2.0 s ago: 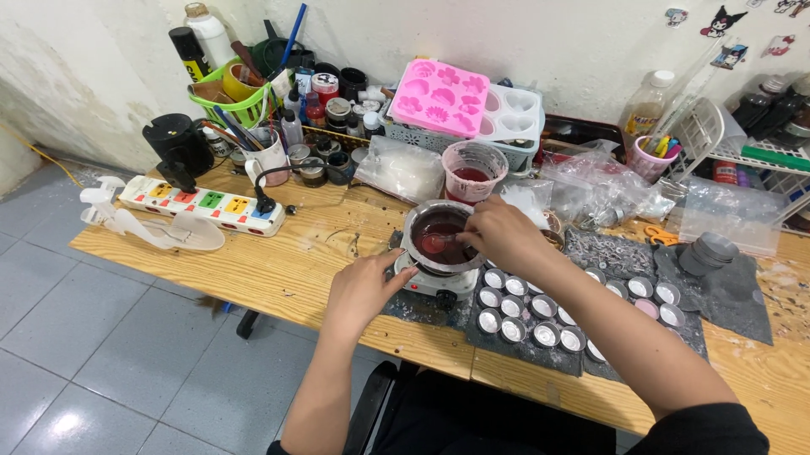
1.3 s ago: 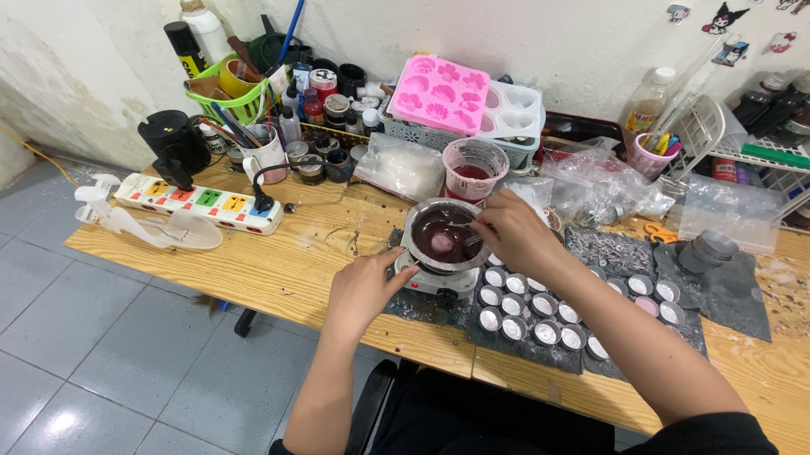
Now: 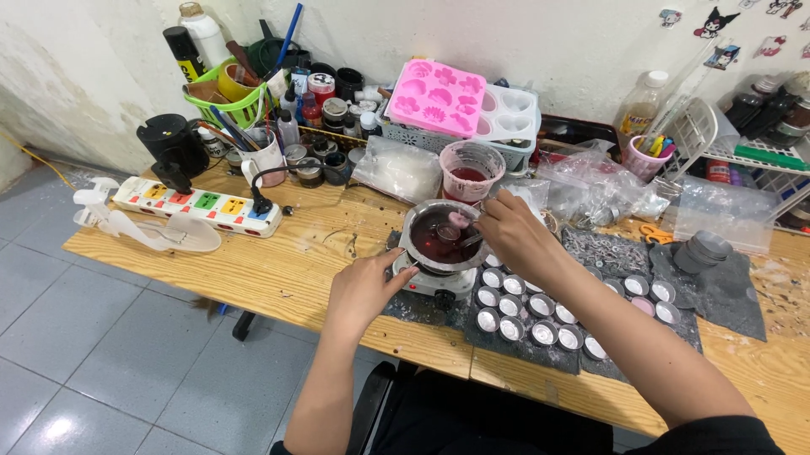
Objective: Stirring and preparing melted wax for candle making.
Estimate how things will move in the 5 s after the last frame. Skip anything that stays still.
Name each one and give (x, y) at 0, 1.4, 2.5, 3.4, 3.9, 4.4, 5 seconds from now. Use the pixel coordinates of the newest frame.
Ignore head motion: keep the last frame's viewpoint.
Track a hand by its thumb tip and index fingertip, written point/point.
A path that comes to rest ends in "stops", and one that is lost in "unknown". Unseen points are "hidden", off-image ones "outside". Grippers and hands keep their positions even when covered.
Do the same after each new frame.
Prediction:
metal tweezers: (471, 222) (497, 260) (532, 250) (654, 336) (591, 299) hidden hidden
pink wax chunk: (448, 233) (435, 255) (435, 255) (435, 255) (435, 255) (435, 255) hidden
right hand: (476, 231)/(484, 228) (511, 279)/(515, 268) (546, 264)/(552, 256) (666, 350)/(673, 342) (594, 315)/(601, 316) (542, 264)/(551, 234) (484, 230)/(482, 228)

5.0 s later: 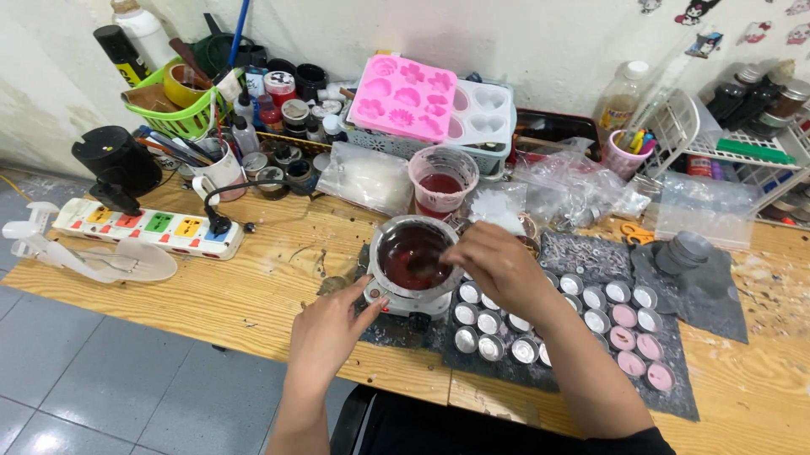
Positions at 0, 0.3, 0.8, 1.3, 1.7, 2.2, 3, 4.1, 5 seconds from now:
metal spoon: (434, 263) (434, 248) (439, 250) (439, 243) (428, 259) (423, 255) (441, 253) stops
right hand: (450, 262)/(448, 259) (443, 258)/(444, 251) (460, 253)/(456, 246) (454, 244)/(454, 242) (442, 263)/(437, 261) (448, 265)/(443, 260) (459, 259)/(456, 254) (450, 268)/(446, 264) (451, 261)/(449, 256)

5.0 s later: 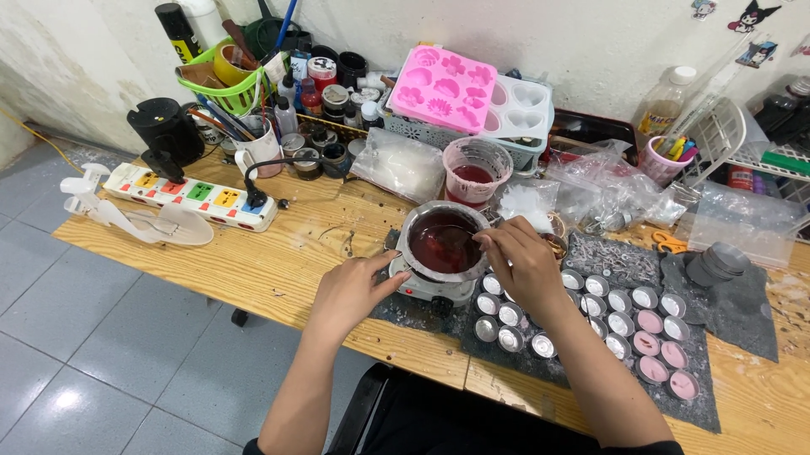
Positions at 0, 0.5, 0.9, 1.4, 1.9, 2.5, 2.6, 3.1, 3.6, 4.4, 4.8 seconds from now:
metal spoon: (466, 236) (459, 232) (468, 226) (470, 233) (471, 233) (464, 236) (463, 235) (449, 244) (450, 252) (435, 245) (470, 236)
right hand: (482, 239)/(480, 235) (475, 245)/(473, 238) (485, 241)/(484, 235) (488, 250)/(489, 245) (486, 251)/(486, 243) (475, 250)/(478, 244) (475, 250)/(478, 245) (467, 258)/(466, 253) (465, 264)/(464, 258) (450, 261)/(444, 251) (487, 231)/(484, 233)

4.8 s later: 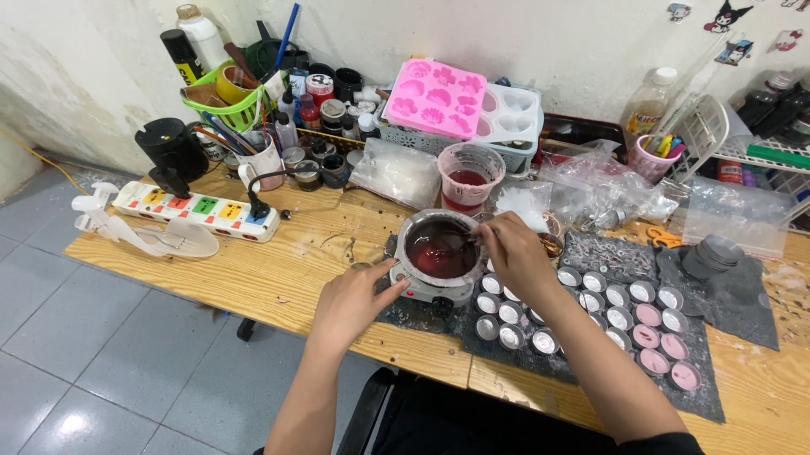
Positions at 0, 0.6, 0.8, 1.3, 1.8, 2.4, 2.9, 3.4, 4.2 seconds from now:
right hand: (481, 230)/(479, 233) (470, 249)/(469, 241) (469, 252)/(465, 244) (478, 249)/(480, 244) (485, 242)/(484, 236) (484, 246)/(485, 240) (471, 257)/(470, 244) (473, 268)/(469, 257) (480, 255)/(480, 244)

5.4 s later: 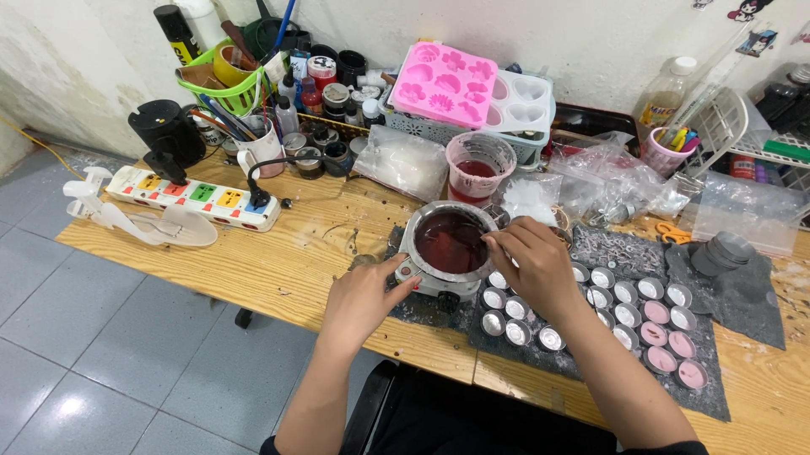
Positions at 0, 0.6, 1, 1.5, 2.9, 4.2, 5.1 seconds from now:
metal spoon: (476, 235) (476, 245) (480, 235) (485, 246) (472, 253) (483, 269) (483, 269)
right hand: (487, 240)/(491, 239) (516, 220)/(500, 228) (514, 232)/(507, 231) (505, 234)/(496, 236) (495, 250)/(497, 254) (506, 269)/(505, 247) (597, 311)/(611, 319)

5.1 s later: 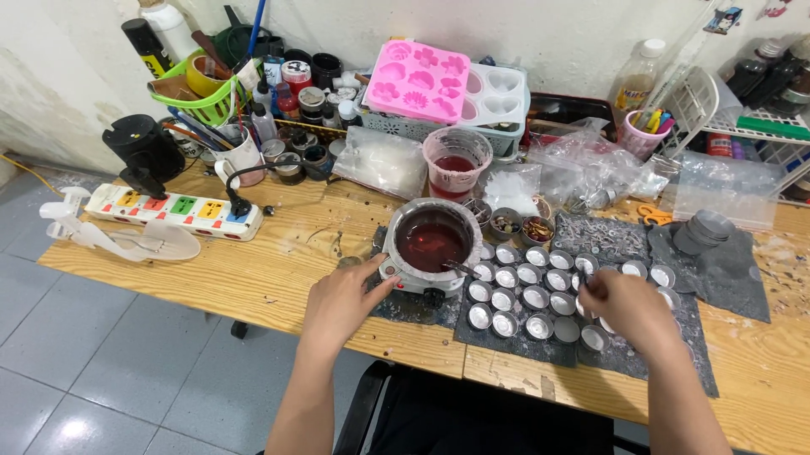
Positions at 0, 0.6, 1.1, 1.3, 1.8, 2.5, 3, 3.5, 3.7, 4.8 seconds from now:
metal tweezers: (583, 278) (426, 232) (432, 237) (460, 225) (507, 224) (508, 235) (617, 222) (664, 230) (664, 240) (702, 299)
small wax-coated wick tab: hidden hidden hidden (446, 229) (483, 217) (479, 236) (585, 219) hidden hidden hidden
right hand: (578, 295)/(592, 302) (450, 233)/(454, 227) (448, 236)/(459, 235) (476, 227)/(484, 224) (528, 229)/(531, 226) (526, 243)/(535, 236) (629, 236)/(636, 234) (659, 239)/(665, 243) (660, 245)/(669, 249) (692, 290)/(716, 293)

